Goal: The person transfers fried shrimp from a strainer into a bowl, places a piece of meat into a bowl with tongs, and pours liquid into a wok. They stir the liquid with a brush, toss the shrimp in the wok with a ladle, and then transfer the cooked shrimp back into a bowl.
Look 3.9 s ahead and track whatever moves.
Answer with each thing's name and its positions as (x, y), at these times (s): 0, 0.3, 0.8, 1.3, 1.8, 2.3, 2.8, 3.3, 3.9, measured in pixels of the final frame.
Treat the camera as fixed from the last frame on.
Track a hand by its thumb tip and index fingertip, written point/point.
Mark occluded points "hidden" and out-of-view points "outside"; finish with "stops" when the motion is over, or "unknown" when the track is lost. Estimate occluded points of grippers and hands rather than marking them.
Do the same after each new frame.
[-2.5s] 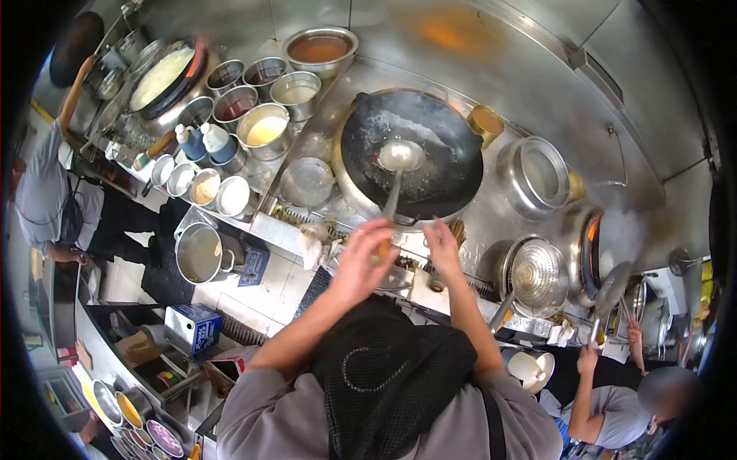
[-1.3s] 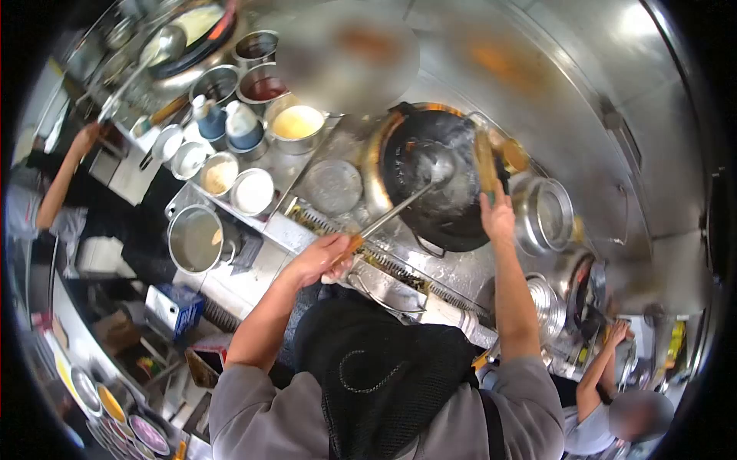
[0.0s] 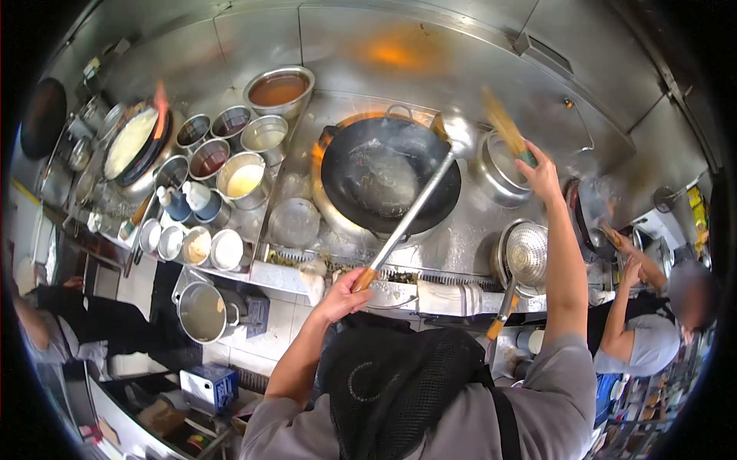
long steel ladle with wooden handle: (417, 207) (462, 240) (471, 265) stops
bamboo wok brush: (508, 129) (527, 180) (411, 213) (388, 202) (352, 179) (405, 155) (398, 214) (351, 175) (389, 151)
folded white cloth: (312, 282) (312, 282) (312, 282) (320, 276) (379, 249) (384, 243) (383, 243) (378, 241) (375, 243)
left hand: (374, 291)/(378, 273) (428, 309)/(428, 293) (432, 321)/(420, 319) (325, 280)/(310, 267) (364, 237)/(381, 235) (391, 232)/(385, 228) (382, 232)/(375, 231) stops
right hand: (516, 169)/(519, 146) (537, 205)/(544, 186) (443, 210)/(438, 189) (409, 214)/(404, 195) (363, 193)/(370, 184) (412, 170)/(414, 153) (422, 223)/(416, 204) (362, 193)/(369, 182) (394, 169)/(404, 154)

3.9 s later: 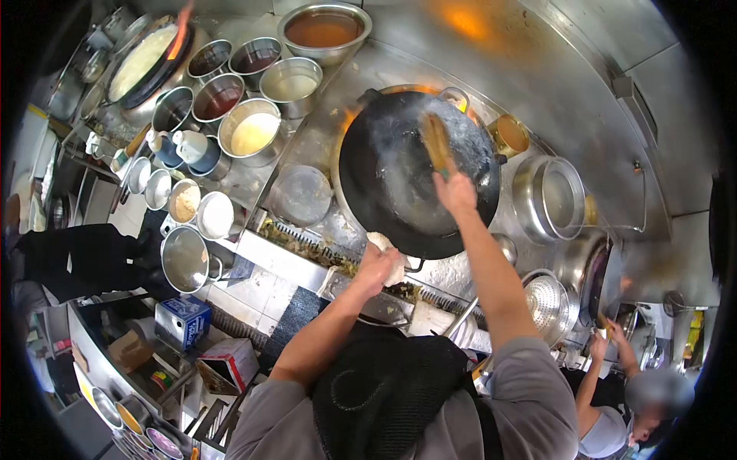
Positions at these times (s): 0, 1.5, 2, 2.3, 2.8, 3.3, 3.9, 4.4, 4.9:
black wok: (419, 175) (422, 171) (422, 174) (412, 175) (442, 178) (495, 214) (415, 170) (424, 175) (460, 181)
bamboo wok brush: (438, 147) (413, 228) (458, 309) (470, 324) (467, 230) (530, 294) (530, 221) (443, 323) (424, 271)
folded white cloth: (386, 255) (381, 248) (378, 253) (375, 266) (406, 295) (423, 283) (374, 248) (379, 248) (379, 260)
left hand: (397, 251)/(393, 236) (394, 243)/(389, 229) (394, 248)/(393, 238) (388, 263)/(384, 245) (416, 293)/(401, 266) (418, 292)/(420, 263) (384, 241)/(377, 227) (390, 247)/(384, 242) (389, 275)/(374, 243)
right hand: (437, 173)/(454, 158) (431, 255)/(435, 232) (445, 336)/(467, 326) (463, 353)/(485, 337) (475, 249)/(462, 235) (542, 303)/(528, 282) (516, 254)/(539, 241) (436, 348)/(460, 331) (445, 302)/(451, 275)

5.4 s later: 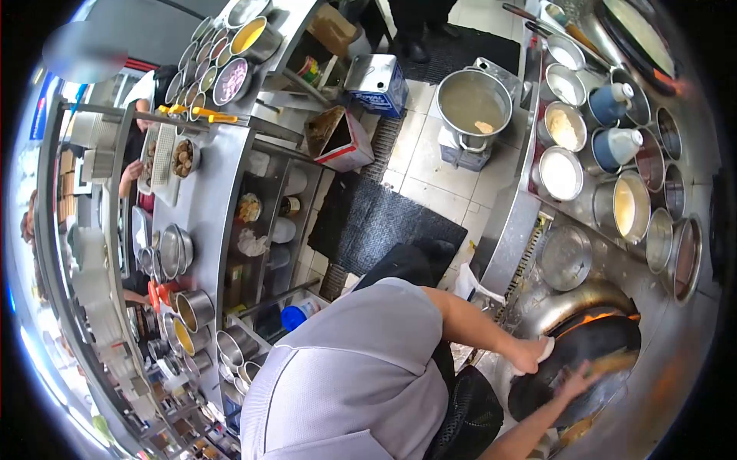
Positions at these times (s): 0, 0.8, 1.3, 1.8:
bamboo wok brush: (606, 366) (584, 343) (507, 450) (463, 396)
folded white cloth: (542, 350) (537, 349) (515, 257) (499, 263)
left hand: (533, 365)/(541, 333) (539, 360)/(541, 338) (510, 268)/(521, 260) (440, 229)/(436, 198)
right hand: (589, 369)/(597, 376) (557, 369)/(565, 370) (502, 433)/(498, 442) (451, 378)/(455, 385)

